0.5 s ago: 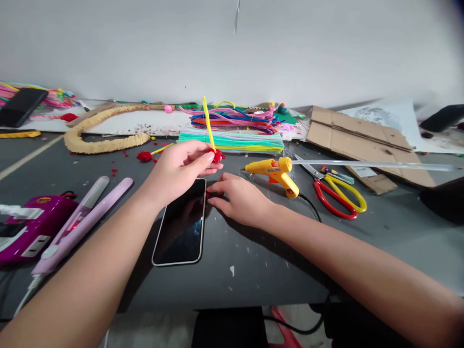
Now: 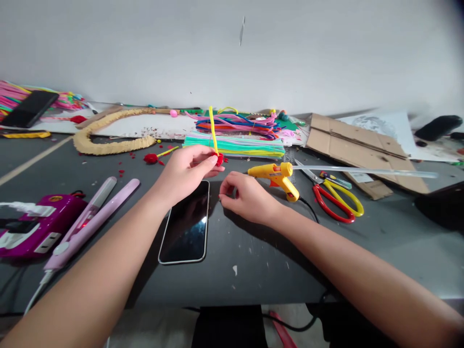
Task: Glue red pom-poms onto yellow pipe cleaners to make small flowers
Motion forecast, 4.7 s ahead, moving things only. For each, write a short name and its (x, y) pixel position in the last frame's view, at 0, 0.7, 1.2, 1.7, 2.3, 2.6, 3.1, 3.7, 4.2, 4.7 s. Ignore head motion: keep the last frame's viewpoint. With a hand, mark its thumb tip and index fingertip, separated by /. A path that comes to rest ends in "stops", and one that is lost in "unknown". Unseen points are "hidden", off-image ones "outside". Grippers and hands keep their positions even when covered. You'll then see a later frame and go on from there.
red pom-pom flower on yellow pipe cleaner: (216, 148) (219, 152) (220, 151) (222, 155) (226, 155) (226, 155) (223, 153) (231, 163) stops
left hand: (222, 159)/(222, 158) (227, 162)/(225, 161) (227, 164)/(225, 161) (228, 165)/(226, 163) (230, 167)/(227, 164) (230, 167)/(227, 164) (228, 165)/(227, 162) (238, 173)/(235, 168) (239, 175)/(234, 171) (241, 174)/(234, 168)
right hand: (225, 198)/(224, 199) (236, 193)/(231, 195) (232, 200)/(231, 203) (238, 202)/(242, 209) (240, 200)/(242, 208) (248, 200)/(246, 209) (239, 200)/(242, 204) (243, 165)/(241, 174) stops

